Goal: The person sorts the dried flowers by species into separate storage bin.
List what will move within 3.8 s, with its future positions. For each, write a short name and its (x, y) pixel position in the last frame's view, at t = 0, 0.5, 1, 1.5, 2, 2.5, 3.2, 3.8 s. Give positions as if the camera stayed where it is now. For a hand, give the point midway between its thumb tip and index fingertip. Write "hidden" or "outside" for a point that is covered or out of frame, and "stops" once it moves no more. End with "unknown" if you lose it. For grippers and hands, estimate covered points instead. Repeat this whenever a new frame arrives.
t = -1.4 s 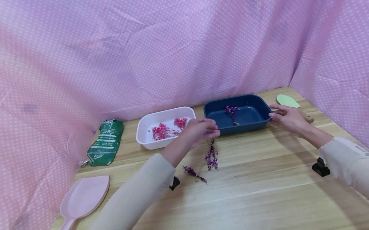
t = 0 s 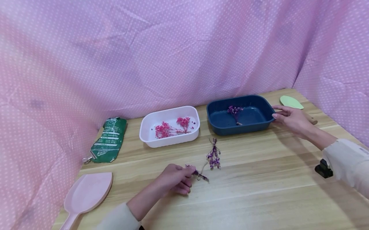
small purple dried flower sprig: (197, 173) (196, 167) (193, 165) (194, 146) (205, 126) (211, 119) (217, 109) (229, 119)
left hand: (192, 175) (193, 177) (191, 172) (195, 154) (206, 133) (212, 123) (217, 111) (212, 125)

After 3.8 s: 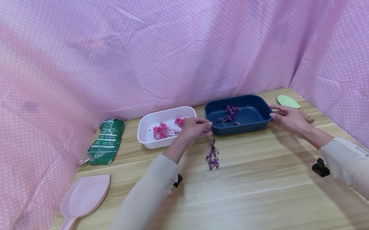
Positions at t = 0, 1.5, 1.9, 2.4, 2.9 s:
purple dried flower bunch: (212, 157) (212, 157) (212, 159) (209, 159) (214, 138)
left hand: (210, 125) (213, 154) (213, 155) (210, 154) (215, 132)

